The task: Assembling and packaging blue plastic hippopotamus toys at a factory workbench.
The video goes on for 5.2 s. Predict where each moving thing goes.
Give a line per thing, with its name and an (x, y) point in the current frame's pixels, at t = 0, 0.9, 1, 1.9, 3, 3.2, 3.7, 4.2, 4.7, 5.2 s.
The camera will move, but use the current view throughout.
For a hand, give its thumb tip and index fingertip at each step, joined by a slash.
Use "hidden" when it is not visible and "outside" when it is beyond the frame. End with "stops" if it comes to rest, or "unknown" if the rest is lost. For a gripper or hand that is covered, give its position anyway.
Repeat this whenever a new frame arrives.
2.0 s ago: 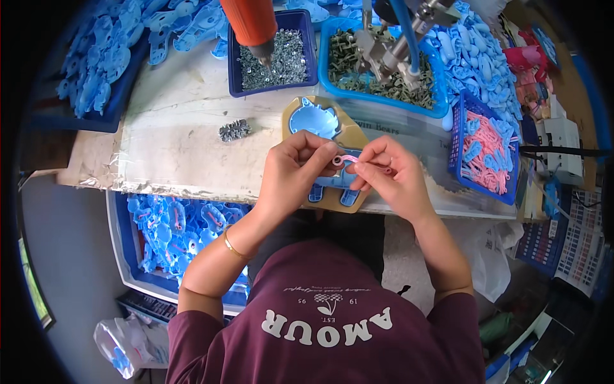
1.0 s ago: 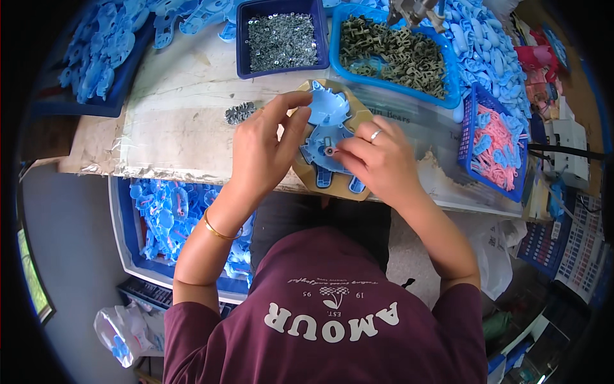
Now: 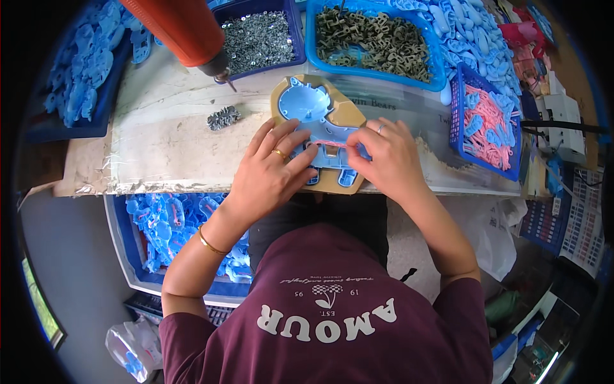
orange electric screwdriver: (180, 27) outside outside outside (398, 19) (412, 37) (427, 58) (428, 68) (355, 11) (170, 21)
black pneumatic screwdriver with blue hose: (399, 10) (399, 10) (399, 10) (399, 10) (399, 10) (399, 10) (399, 10) (399, 10) (405, 17) (411, 26)
left hand: (306, 173)/(315, 148) (241, 75)/(240, 75) (248, 62)/(245, 60) (258, 54)/(251, 54) (341, 140)/(334, 128) (346, 150)/(335, 131) (342, 160)/(336, 145) (343, 159)/(335, 145) (330, 168)/(329, 151) (322, 175)/(330, 150)
right hand: (352, 148)/(356, 148) outside outside (272, 16)/outside (310, 61)/(311, 28) (338, 92)/(335, 57) (362, 99)/(365, 66) (358, 106)/(370, 96) (345, 61)/(336, 3) unknown

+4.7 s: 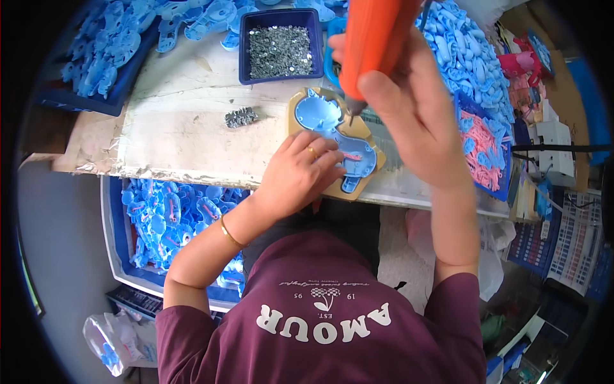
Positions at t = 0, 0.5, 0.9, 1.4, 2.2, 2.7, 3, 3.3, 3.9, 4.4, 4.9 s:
orange electric screwdriver: (376, 36) (294, 0) stops
black pneumatic screwdriver with blue hose: (431, 15) (429, 41) (426, 61) (418, 60) outside stops
small blue toy leg: hidden hidden hidden hidden hidden (439, 93) (416, 145) (398, 156) (373, 161) (371, 166) (352, 163)
left hand: (338, 173)/(339, 157) (328, 180)/(339, 157) (333, 182)/(336, 155) (332, 180)/(336, 154) (162, 226)/(151, 193) (348, 181)/(374, 154) (367, 179)/(391, 161) (350, 191)/(370, 170) (337, 195)/(358, 176) (345, 197)/(360, 178) (325, 214)/(338, 204)

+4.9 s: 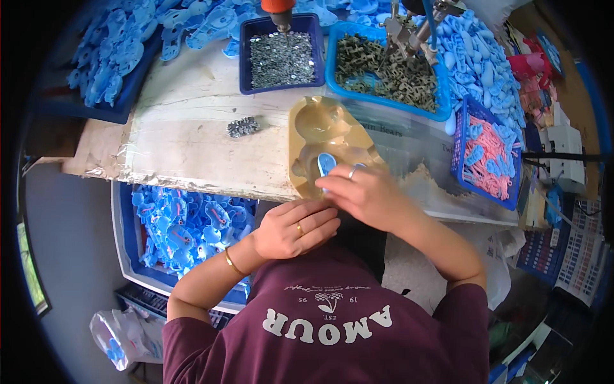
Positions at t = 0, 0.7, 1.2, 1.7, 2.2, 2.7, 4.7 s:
small blue toy leg: (327, 168) (318, 189) stops
blue hippo half shell: hidden hidden (238, 138) (321, 149) (332, 148) (338, 150) (331, 151)
left hand: (325, 226)/(337, 217) (206, 55)/(204, 43) (214, 159)/(242, 142) (271, 169)/(270, 144) (317, 177)/(323, 139) (347, 200)/(354, 150) (347, 200)/(350, 150)
right hand: (332, 198)/(325, 184) (340, 183)/(336, 175) (273, 192)/(275, 147) (349, 187)/(330, 163) (361, 188)/(364, 138) (362, 189)/(367, 147) (417, 103)/(417, 96)

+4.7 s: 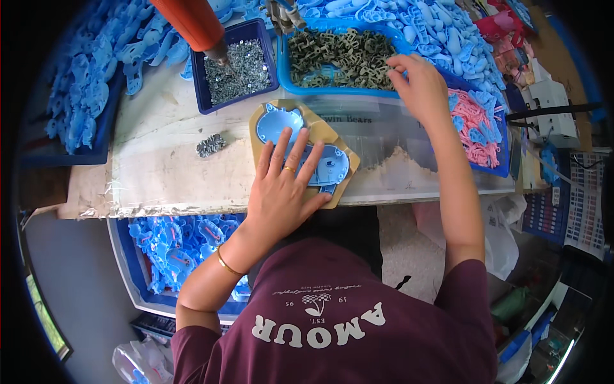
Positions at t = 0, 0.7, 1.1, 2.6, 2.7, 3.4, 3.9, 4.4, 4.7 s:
small olive plastic clip: (391, 71) (343, 126) (330, 145) (313, 139) (314, 139) hidden hidden hidden hidden
pink plastic link: hidden hidden hidden (329, 147) (331, 144) (308, 159) (297, 164) (295, 163) (309, 162)
left hand: (325, 195)/(318, 144) (350, 149)/(341, 112) (328, 152)/(332, 133) (307, 132)/(311, 133) (307, 134)/(311, 134) (268, 128)/(273, 124) (261, 154)/(265, 145) (289, 189)/(292, 169) (287, 192)/(293, 171)
right hand: (380, 82)/(380, 75) (349, 119)/(350, 119) (463, 109)/(462, 103) (336, 154)/(336, 149) (336, 154)/(338, 148) (312, 164)/(311, 155) (300, 167)/(306, 163) (306, 165)/(305, 160) (327, 165)/(331, 163)

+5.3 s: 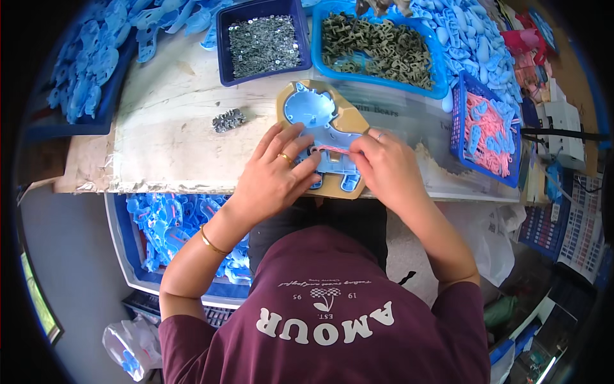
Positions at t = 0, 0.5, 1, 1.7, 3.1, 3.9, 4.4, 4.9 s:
orange electric screwdriver: (199, 3) (201, 1) outside (375, 13) (426, 73) (380, 41) (164, 33) (164, 33)
black pneumatic screwdriver with blue hose: (384, 6) (384, 6) (384, 6) (384, 6) (384, 6) outside outside (409, 45)
left hand: (314, 177)/(317, 156) (257, 92)/(251, 92) (271, 63)/(260, 54) (335, 127)/(325, 115) (349, 171)/(344, 146) (345, 170)/(337, 144) (334, 182)/(335, 154) (335, 180)/(335, 150)

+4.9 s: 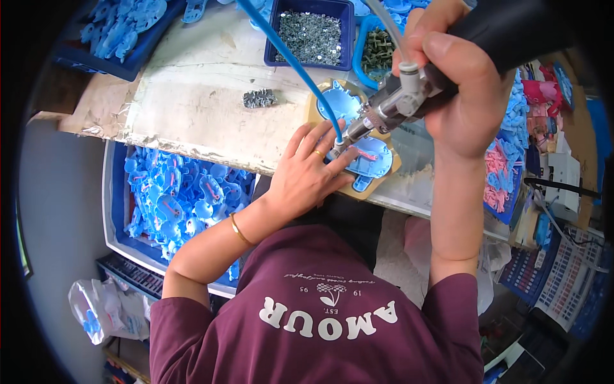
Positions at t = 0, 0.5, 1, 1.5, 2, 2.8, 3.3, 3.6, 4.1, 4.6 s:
black pneumatic screwdriver with blue hose: (446, 69) (466, 61) hidden hidden hidden hidden hidden hidden hidden hidden
blue hippo half shell: (355, 137) (355, 137) (266, 178) hidden hidden hidden hidden hidden hidden hidden
pink plastic link: (366, 155) (366, 155) (259, 197) hidden hidden hidden hidden hidden hidden hidden
small blue toy leg: hidden hidden hidden hidden (439, 111) (364, 166) (371, 165) stops
small blue toy leg: hidden hidden hidden hidden hidden hidden hidden (424, 119) (490, 212) hidden
left hand: (345, 178)/(352, 150) (341, 176)/(349, 152) (206, 215)/(207, 202) (247, 181)/(253, 147) (389, 173)/(418, 150) (338, 192)/(360, 179) (350, 196)/(367, 182) (347, 193)/(366, 181) (337, 185)/(354, 177) unknown
right hand: (429, 29)/outside outside (494, 63)/(498, 55) (471, 81)/(478, 78) (441, 127)/(445, 125) (488, 42)/(500, 35) (489, 57)/(490, 52) (427, 110)/(426, 102) (498, 214)/(496, 210) (530, 235)/(530, 236)

